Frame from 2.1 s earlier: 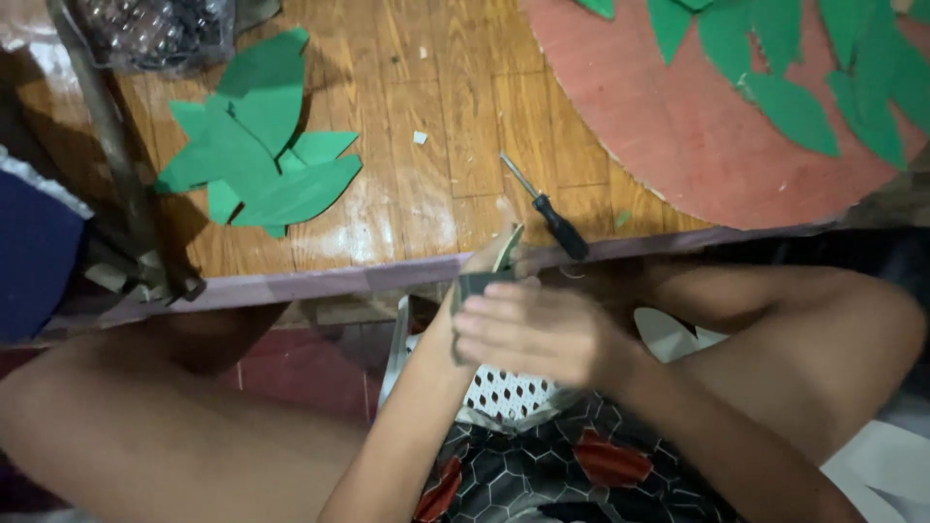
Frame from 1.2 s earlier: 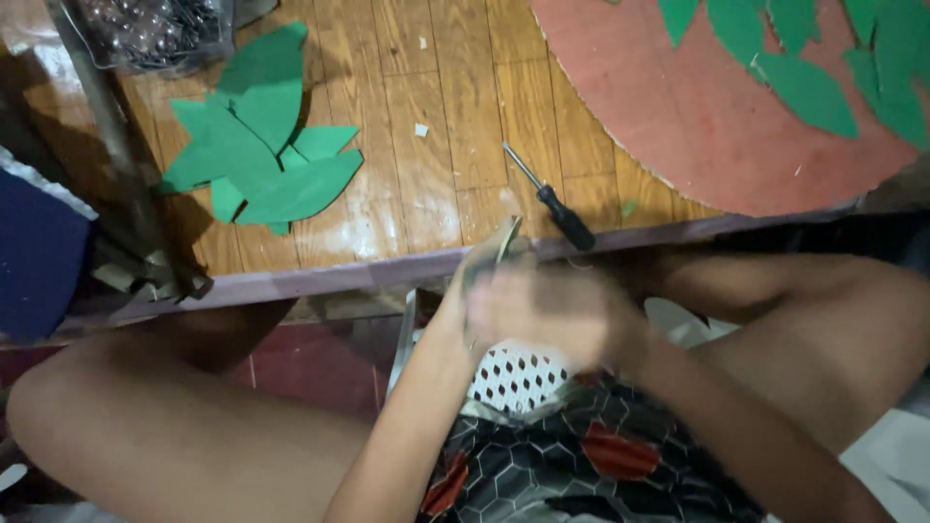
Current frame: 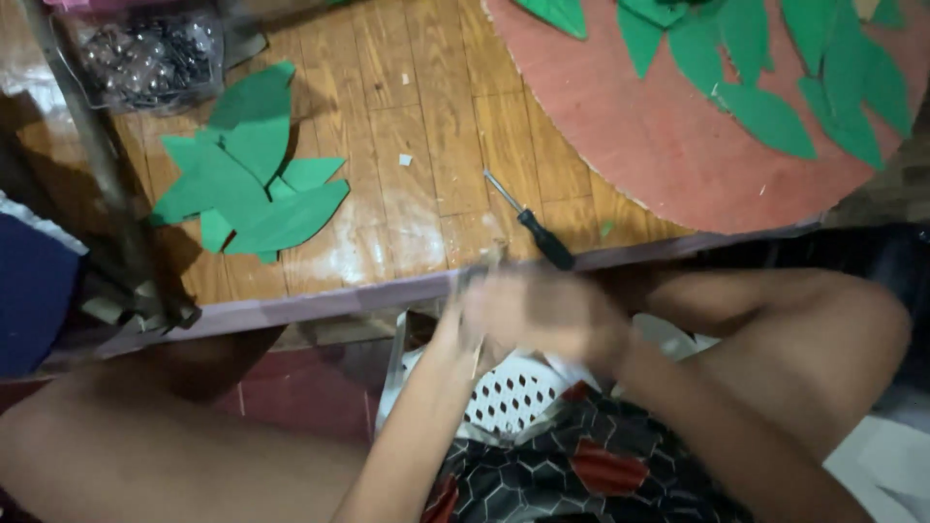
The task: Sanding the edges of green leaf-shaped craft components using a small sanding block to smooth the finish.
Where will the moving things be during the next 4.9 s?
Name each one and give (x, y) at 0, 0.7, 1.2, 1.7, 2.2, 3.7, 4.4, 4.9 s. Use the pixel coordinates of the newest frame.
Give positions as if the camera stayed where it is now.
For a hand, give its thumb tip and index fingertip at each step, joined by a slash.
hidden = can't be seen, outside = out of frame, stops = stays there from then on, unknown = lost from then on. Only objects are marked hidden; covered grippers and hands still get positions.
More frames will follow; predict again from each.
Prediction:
dark sanding pad: (471, 295) (465, 285) (454, 313) (476, 269) (471, 286) (503, 295) (570, 209) (600, 292)
green leaf cutout: (485, 320) (478, 308) (478, 274) (479, 320) (477, 316) (493, 364) (498, 344) (508, 318)
left hand: (478, 236)/(497, 270) (491, 242)/(488, 284) (474, 238)/(478, 276) (484, 228)/(484, 271) (480, 219)/(483, 270) (516, 270)/(534, 301) (502, 283)/(533, 267) (517, 289)/(541, 291)
right hand: (502, 326)/(477, 309) (492, 335)/(456, 311) (486, 340)/(449, 325) (499, 313)/(474, 283) (499, 288)/(480, 279) (554, 277)/(535, 273) (598, 236)/(576, 213) (599, 275)/(550, 231)

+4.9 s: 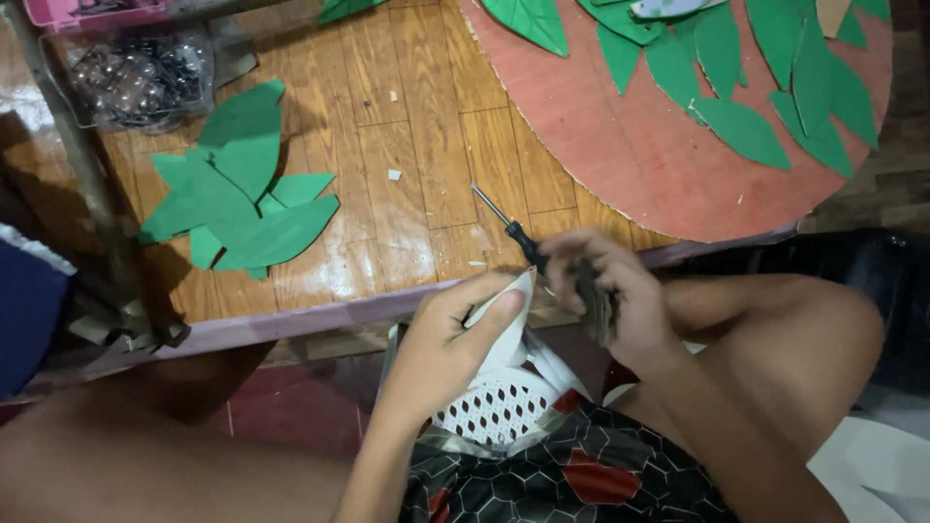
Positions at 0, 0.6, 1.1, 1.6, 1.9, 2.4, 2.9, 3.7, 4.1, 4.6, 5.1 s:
dark sanding pad: (593, 301) (590, 273) (607, 270) (516, 283) (497, 272) (489, 302) (482, 342) (514, 308) (587, 254) (592, 232) (582, 227)
green leaf cutout: (503, 328) (513, 314) (509, 300) (494, 316) (477, 322) (491, 311) (504, 300) (499, 315) (511, 314) (505, 312) (494, 336)
left hand: (511, 300)/(535, 301) (528, 307)/(544, 310) (494, 281)/(531, 303) (497, 279)/(530, 278) (476, 275)/(522, 274) (478, 285)/(518, 303) (485, 293)/(523, 311) (500, 299)/(528, 286) (499, 305)/(492, 315) (497, 287)/(512, 305) (467, 280)/(517, 298)
right hand: (592, 284)/(543, 242) (544, 279)/(542, 287) (625, 249)/(604, 206) (546, 303)/(520, 307) (496, 308)/(473, 300) (503, 309)/(473, 298) (494, 341)/(505, 342) (512, 321)/(511, 310) (595, 291)/(586, 250) (584, 227)/(565, 214) (582, 229)/(568, 216)

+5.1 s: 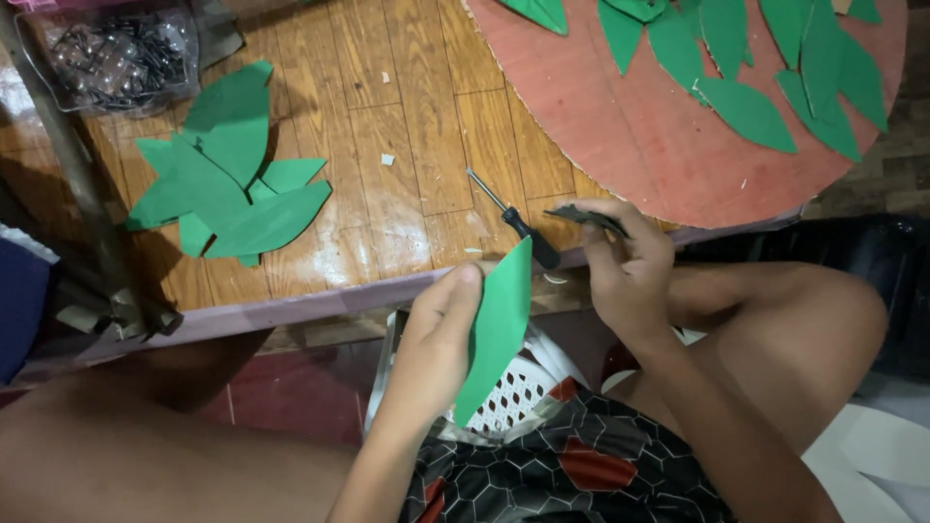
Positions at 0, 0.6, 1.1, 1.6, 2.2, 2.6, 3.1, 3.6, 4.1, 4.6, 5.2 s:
dark sanding pad: (587, 218) (598, 222) (582, 238) (435, 347) (441, 365) (458, 287) (442, 324) (459, 286) (495, 324) (467, 319) (425, 473)
green leaf cutout: (496, 331) (511, 355) (470, 304) (471, 301) (481, 306) (470, 294) (463, 305) (473, 307) (458, 288) (479, 275) (457, 271)
left hand: (467, 274)/(519, 292) (471, 287)/(532, 309) (471, 249)/(501, 258) (486, 254)/(490, 262) (483, 258)/(489, 278) (484, 256)/(494, 261) (474, 251)/(486, 270) (480, 254)/(498, 270) (438, 241)/(455, 255) (462, 245)/(471, 248) (423, 226)/(448, 235)
right hand: (587, 220)/(572, 207) (596, 239)/(587, 211) (583, 243)/(572, 214) (464, 344)/(438, 342) (466, 375)/(442, 371) (498, 299)/(478, 301) (468, 319)/(443, 318) (470, 299)/(447, 299) (501, 344)/(475, 341) (482, 334)/(474, 328) (459, 505)/(438, 501)

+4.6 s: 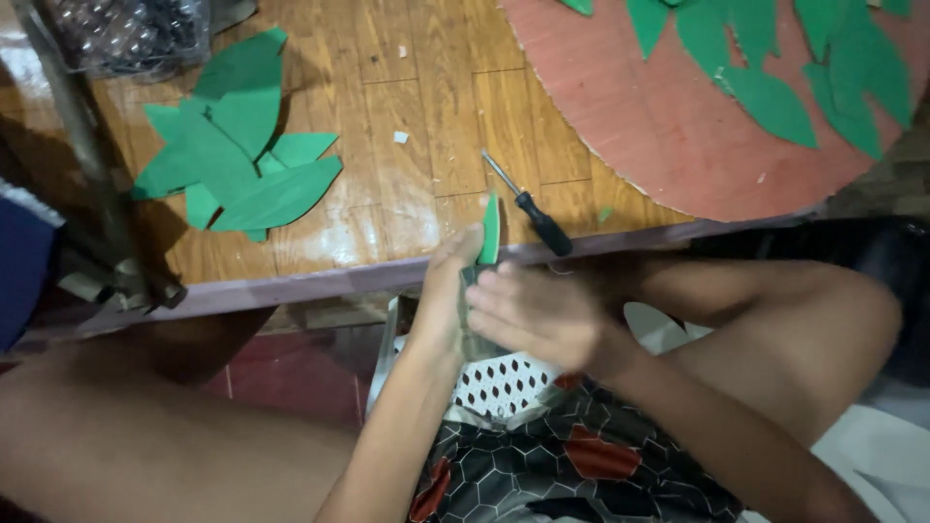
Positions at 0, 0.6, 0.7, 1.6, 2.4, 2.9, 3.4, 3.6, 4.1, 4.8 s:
dark sanding pad: (475, 305) (433, 457) (505, 410) (538, 249) (556, 246) (545, 249) (526, 255) (526, 255) (535, 237) (533, 263)
green leaf cutout: (485, 261) (465, 256) (452, 236) (430, 221) (433, 237) (440, 250) (441, 252) (442, 253) (447, 251) (445, 260)
left hand: (469, 231)/(477, 234) (432, 209)/(457, 219) (408, 199)/(426, 208) (397, 196)/(406, 185) (410, 197)/(411, 192) (402, 189)/(427, 192) (402, 188)/(426, 201) (404, 190)/(429, 199) (411, 189)/(435, 203) (421, 188)/(441, 204)
right hand: (490, 320)/(482, 314) (466, 489)/(446, 485) (528, 438)/(502, 402) (534, 249)/(533, 218) (552, 239)/(554, 222) (545, 242)/(549, 223) (548, 228)/(530, 225) (542, 236)/(518, 218) (527, 260)/(525, 186) (530, 228)/(528, 252)

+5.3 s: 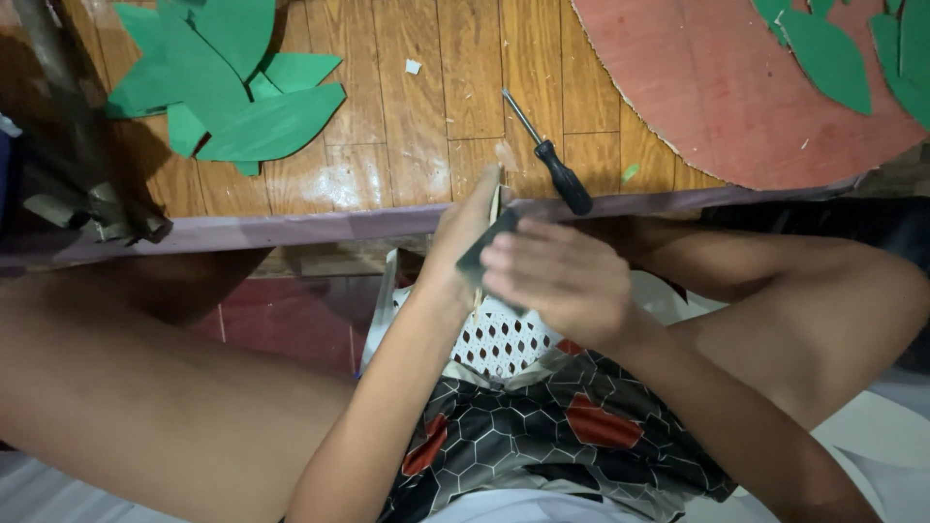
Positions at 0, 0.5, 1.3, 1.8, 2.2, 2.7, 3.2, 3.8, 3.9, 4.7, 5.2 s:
dark sanding pad: (490, 259) (499, 277) (545, 196) (740, 151) (767, 137) (826, 74) (828, 97) (770, 160) (732, 158) (581, 190) (580, 191)
green leaf cutout: (488, 240) (507, 288) (494, 290) (227, 29) (236, 42) stops
green leaf cutout: (825, 61) (825, 61) (825, 61) (825, 61) (825, 61) (815, 60) (747, 94) (545, 164) (521, 147) (506, 173) (496, 166)
left hand: (498, 163)/(517, 198) (529, 223)/(535, 246) (526, 220)/(526, 246) (283, 75)/(217, 4) (439, 198)/(431, 92) (519, 225)/(465, 110) (544, 237)/(490, 136) (508, 183)/(510, 157) (488, 172)/(490, 153) (510, 206)/(508, 180) (500, 195)/(495, 172)
right hand: (509, 265)/(477, 284) (512, 313)/(495, 316) (563, 241)/(548, 224) (755, 188)/(756, 143) (775, 157)/(775, 131) (803, 66)/(835, 52) (772, 118)/(785, 97) (817, 93)/(756, 74) (771, 110)/(716, 90) (588, 181)/(594, 168) (598, 187)/(603, 169)

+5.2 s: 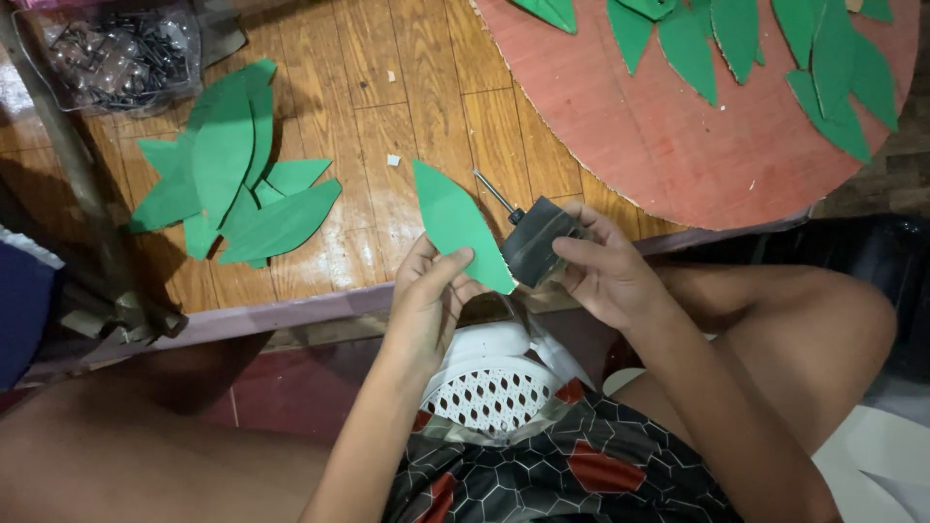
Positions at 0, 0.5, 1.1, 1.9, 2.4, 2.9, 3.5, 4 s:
dark sanding pad: (539, 241) (533, 241) (526, 238) (508, 229) (520, 239) (522, 238) (535, 267) (541, 264)
green leaf cutout: (462, 227) (461, 223) (464, 219) (457, 218) (466, 219) (474, 221) (488, 239) (500, 245)
left hand: (467, 253)/(463, 231) (473, 260)/(463, 237) (476, 257)/(465, 238) (469, 259)/(459, 247) (477, 265)/(467, 243) (484, 267)/(475, 247) (490, 284)/(485, 262) (506, 281)/(494, 252)
right hand: (554, 237)/(558, 220) (552, 245)/(553, 228) (534, 236)/(538, 218) (538, 234)/(532, 230) (538, 246)/(524, 229) (530, 232)/(522, 226) (548, 277)/(541, 258) (538, 261)/(530, 245)

